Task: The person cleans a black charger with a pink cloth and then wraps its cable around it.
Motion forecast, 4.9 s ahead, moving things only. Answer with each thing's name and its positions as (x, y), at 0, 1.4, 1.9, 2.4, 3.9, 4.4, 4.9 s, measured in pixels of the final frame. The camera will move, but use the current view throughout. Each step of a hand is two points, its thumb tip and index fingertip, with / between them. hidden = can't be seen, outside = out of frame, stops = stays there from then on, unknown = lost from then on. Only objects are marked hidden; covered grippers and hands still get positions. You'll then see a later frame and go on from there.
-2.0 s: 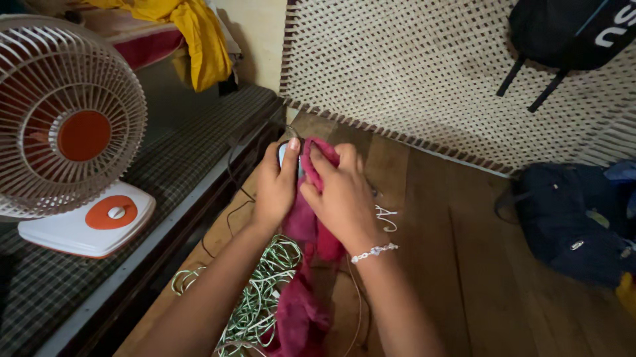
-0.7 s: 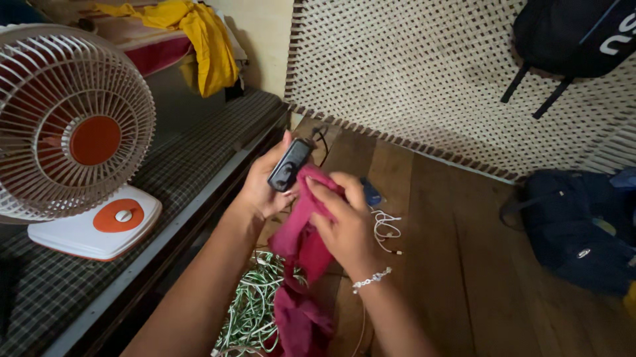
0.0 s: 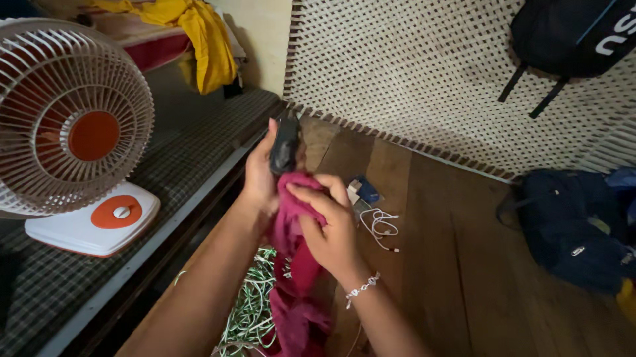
black charger with cable: (286, 145) (318, 157) (316, 155) (320, 142) (292, 162) (303, 162) (309, 170)
pink cloth: (296, 243) (322, 237) (314, 243) (310, 252) (311, 256) (313, 250) (332, 231)
left hand: (271, 122)/(295, 141) (314, 131)/(330, 157) (304, 126)/(320, 141) (301, 125)/(309, 135) (273, 139)/(298, 154) (282, 139)/(308, 146) (290, 136)/(321, 154)
right hand: (307, 212)/(292, 186) (323, 194)/(326, 169) (320, 187)/(339, 182) (317, 209)/(331, 168) (313, 189)/(331, 178) (310, 193)/(329, 152) (360, 150)/(349, 137)

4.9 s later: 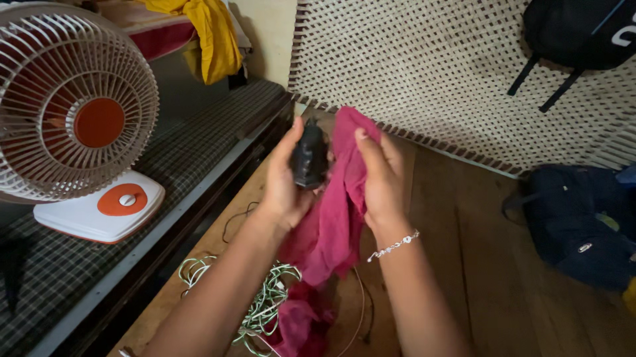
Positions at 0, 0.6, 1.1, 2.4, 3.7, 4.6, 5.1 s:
black charger with cable: (310, 156) (308, 139) (307, 144) (351, 144) (337, 123) (263, 80) (280, 94)
pink cloth: (333, 218) (315, 241) (320, 234) (347, 225) (332, 241) (320, 266) (332, 246)
left hand: (290, 120)/(321, 139) (278, 118)/(315, 133) (279, 124)/(313, 134) (337, 142)/(352, 154) (350, 144)/(352, 152) (297, 101)/(315, 98) (310, 118)/(320, 121)
right hand: (362, 135)/(351, 122) (335, 184)/(322, 158) (349, 192)/(337, 176) (395, 135)/(396, 113) (347, 167)/(340, 151) (330, 212)/(315, 210) (386, 181)/(369, 174)

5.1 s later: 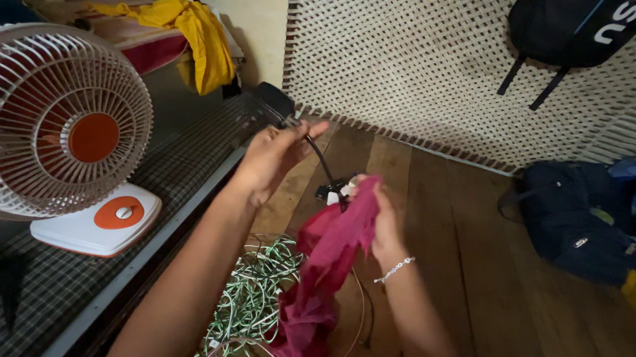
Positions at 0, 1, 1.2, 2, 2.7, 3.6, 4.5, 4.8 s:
black charger with cable: (270, 104) (332, 130) (328, 134) (332, 128) (198, 80) (297, 262) (241, 261) (244, 263)
pink cloth: (328, 253) (339, 223) (344, 229) (319, 250) (350, 259) (328, 247) (330, 243) (321, 236)
left hand: (300, 127)/(310, 130) (339, 166)/(323, 164) (338, 172)/(329, 175) (327, 161)/(313, 154) (231, 107)/(225, 113) (290, 195)/(293, 192) (242, 191)/(241, 188) (307, 185)/(302, 176)
right hand: (378, 186)/(362, 180) (388, 167)/(382, 168) (383, 168)/(384, 170) (331, 192)/(326, 187) (371, 207)/(367, 206) (338, 181)/(335, 184) (337, 185)/(336, 184) (326, 176)/(326, 172)

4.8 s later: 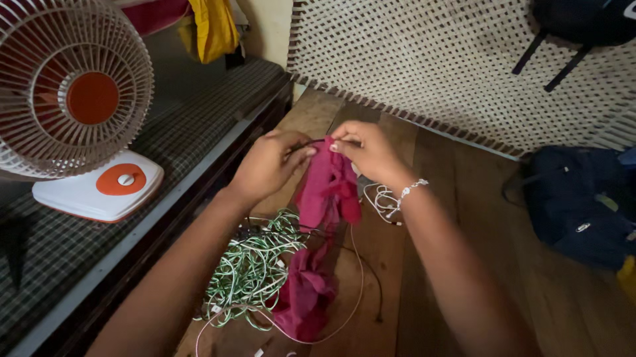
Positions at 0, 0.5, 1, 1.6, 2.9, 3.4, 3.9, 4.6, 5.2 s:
black charger with cable: (248, 232) (251, 234) (253, 233) (255, 232) (253, 236) (264, 239) (271, 241) (290, 252) (291, 259)
pink cloth: (326, 208) (362, 215) (340, 207) (368, 198) (353, 219) (339, 192) (362, 211) (347, 204) (361, 212)
left hand: (313, 155)/(308, 145) (224, 121)/(225, 126) (335, 146)/(327, 137) (214, 90)/(205, 91) (187, 65)/(193, 61) (328, 213)/(312, 181) (284, 193)/(289, 194) (302, 167)/(309, 132) (220, 48)/(226, 40)
right hand: (333, 147)/(332, 144) (386, 153)/(386, 146) (359, 138)/(358, 129) (396, 134)/(397, 126) (371, 147)/(376, 138) (356, 128)/(359, 127) (388, 159)/(391, 156) (359, 148)/(357, 146) (363, 162)/(364, 153)

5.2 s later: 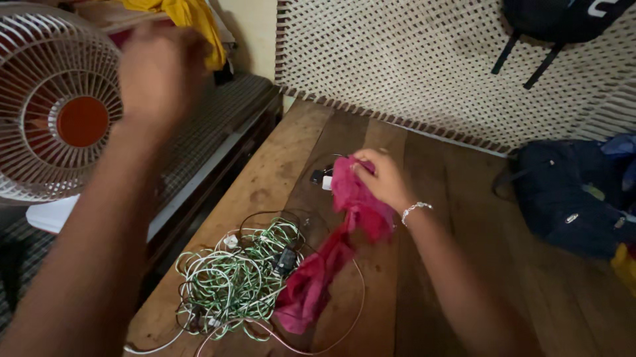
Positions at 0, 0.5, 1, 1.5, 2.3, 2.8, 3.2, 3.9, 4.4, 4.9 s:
pink cloth: (353, 213) (323, 212) (310, 202) (340, 205) (341, 210) (342, 174) (354, 195) (333, 203) (359, 193) (319, 215)
left hand: (206, 60)/(212, 52) (302, 136)/(297, 133) (286, 113)/(286, 121) (283, 131)/(291, 140) (285, 158)/(272, 165) (307, 165)/(313, 162) (327, 164)/(328, 161) (301, 140)/(307, 145) (303, 136)/(309, 160) (301, 149)/(302, 149)
right hand: (353, 164)/(353, 155) (318, 148)/(321, 136) (326, 139)/(317, 136) (401, 161)/(393, 148) (356, 138)/(349, 129) (378, 79)/(362, 54) (359, 110)/(351, 96) (376, 133)/(364, 127) (400, 138)/(366, 129) (333, 168)/(328, 147)

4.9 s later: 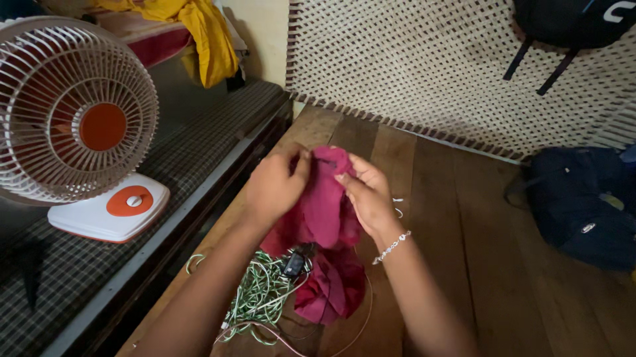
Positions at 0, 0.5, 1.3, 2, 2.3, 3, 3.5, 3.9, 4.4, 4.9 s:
black charger with cable: (295, 265) (288, 258) (283, 265) (295, 264) (286, 261) (294, 258) (273, 242) (222, 224) (234, 234) (230, 239)
pink cloth: (323, 223) (325, 233) (320, 234) (339, 219) (349, 256) (343, 268) (343, 268) (343, 268) (356, 269) (344, 225)
left hand: (307, 157)/(307, 157) (314, 165)/(316, 168) (321, 174)/(325, 173) (278, 155)/(272, 132) (216, 121)/(214, 113) (257, 214)/(253, 220) (287, 206)/(280, 203) (234, 165)/(235, 177) (245, 175)/(249, 186) (237, 181)/(242, 192)
right hand: (337, 176)/(333, 155) (362, 157)/(353, 155) (355, 160)/(342, 158) (427, 153)/(427, 153) (409, 187)/(410, 181) (306, 243)/(303, 249) (295, 202)/(293, 209) (325, 215)/(320, 216) (323, 299)/(322, 291) (354, 170)/(344, 171)

